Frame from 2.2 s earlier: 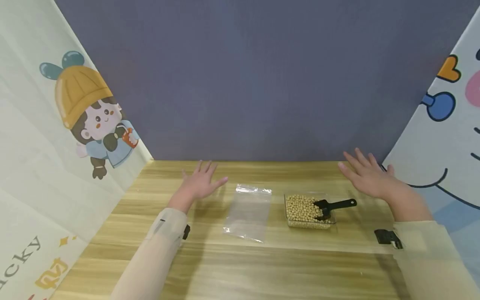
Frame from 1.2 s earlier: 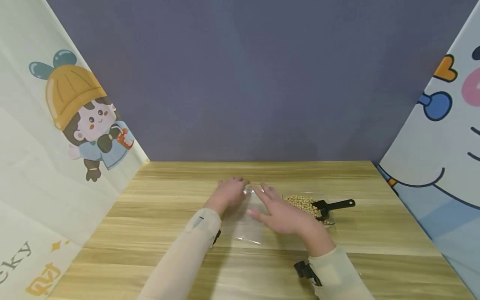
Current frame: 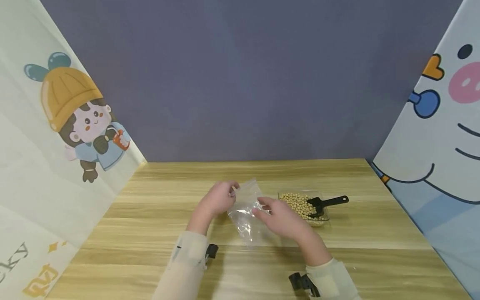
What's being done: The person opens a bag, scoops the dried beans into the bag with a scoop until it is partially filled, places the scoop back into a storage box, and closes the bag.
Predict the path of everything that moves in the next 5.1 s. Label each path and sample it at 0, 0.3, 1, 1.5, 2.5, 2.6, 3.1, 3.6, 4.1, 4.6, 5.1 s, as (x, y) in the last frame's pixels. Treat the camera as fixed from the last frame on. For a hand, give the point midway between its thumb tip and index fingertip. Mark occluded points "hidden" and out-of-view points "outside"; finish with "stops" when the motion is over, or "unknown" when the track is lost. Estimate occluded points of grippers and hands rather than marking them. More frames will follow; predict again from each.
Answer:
clear plastic zip bag: (248, 211) (249, 216) (255, 194) (261, 188) (257, 194) (258, 194) (262, 200) (265, 203) (267, 207) stops
left hand: (239, 194) (237, 195) (257, 199) (264, 194) (265, 202) (265, 203) (267, 200) (267, 205) (270, 204) (268, 202) (263, 197)
right hand: (257, 205) (254, 204) (256, 193) (264, 195) (265, 201) (265, 203) (266, 205) (267, 204) (269, 210) (267, 208) (271, 201)

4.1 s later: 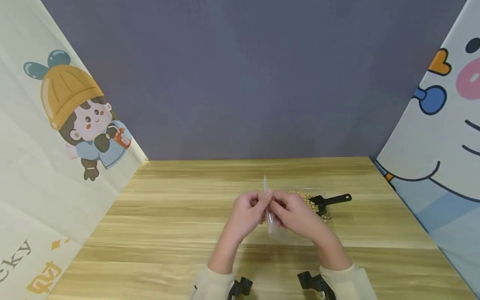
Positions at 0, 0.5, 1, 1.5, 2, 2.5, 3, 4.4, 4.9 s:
left hand: (272, 203) (270, 201) (264, 197) (266, 202) (264, 207) (242, 204) (262, 193) stops
right hand: (270, 210) (269, 207) (272, 200) (270, 203) (271, 204) (286, 203) (286, 202) (281, 203) (279, 202)

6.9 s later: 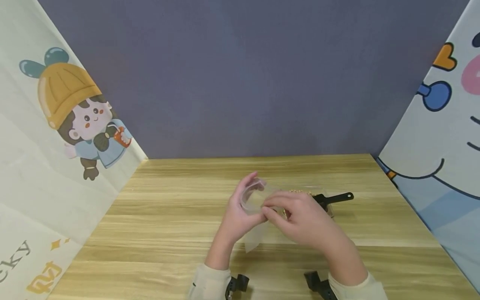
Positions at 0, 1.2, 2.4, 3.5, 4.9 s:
left hand: (267, 193) (269, 201) (257, 189) (258, 194) (258, 194)
right hand: (266, 212) (260, 225) (336, 201) (338, 196) (344, 198)

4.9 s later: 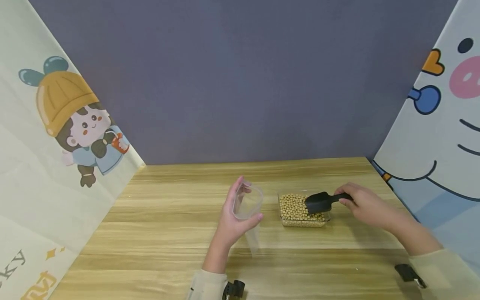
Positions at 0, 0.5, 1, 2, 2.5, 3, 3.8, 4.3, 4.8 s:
clear plastic zip bag: (250, 211) (249, 211) (251, 210) (250, 208) (250, 208) (260, 203) stops
black plastic scoop: (325, 201) (320, 204) (310, 206) (320, 203) (320, 196) (310, 173) (290, 172) (290, 172) (298, 167)
left hand: (254, 198) (254, 197) (256, 197) (255, 194) (256, 193) (267, 186) (270, 185) (273, 184) (268, 183)
right hand: (341, 200) (333, 205) (321, 208) (333, 204) (335, 197) (325, 172) (304, 171) (304, 170) (314, 165)

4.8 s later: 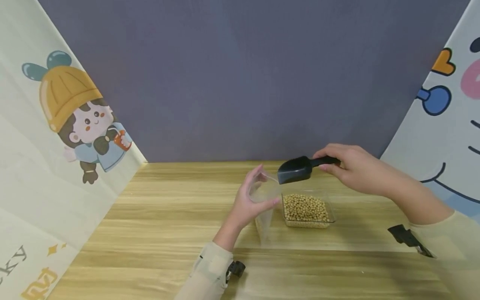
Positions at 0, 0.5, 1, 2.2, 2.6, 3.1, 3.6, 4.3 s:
black plastic scoop: (304, 167) (331, 189) (334, 197) (317, 201) (312, 200) (311, 202) (312, 203) (320, 197)
right hand: (320, 165) (346, 187) (349, 200) (326, 202) (321, 202) (322, 205) (324, 204) (334, 198)

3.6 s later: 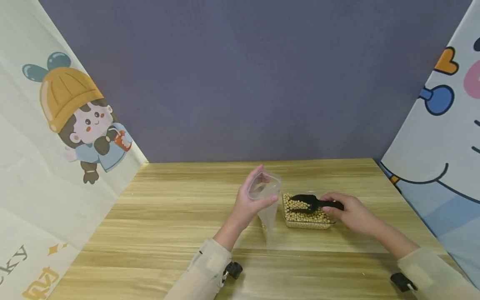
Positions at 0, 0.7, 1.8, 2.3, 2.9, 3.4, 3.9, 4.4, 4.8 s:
black plastic scoop: (312, 203) (321, 197) (310, 164) (304, 170) (307, 172) (309, 170) (329, 181) (343, 202) (343, 200)
left hand: (272, 181) (272, 182) (280, 182) (282, 184) (282, 186) (283, 184) (281, 183) stops
right hand: (324, 205) (335, 199) (327, 164) (321, 168) (322, 171) (326, 168) (346, 181) (357, 202) (355, 201)

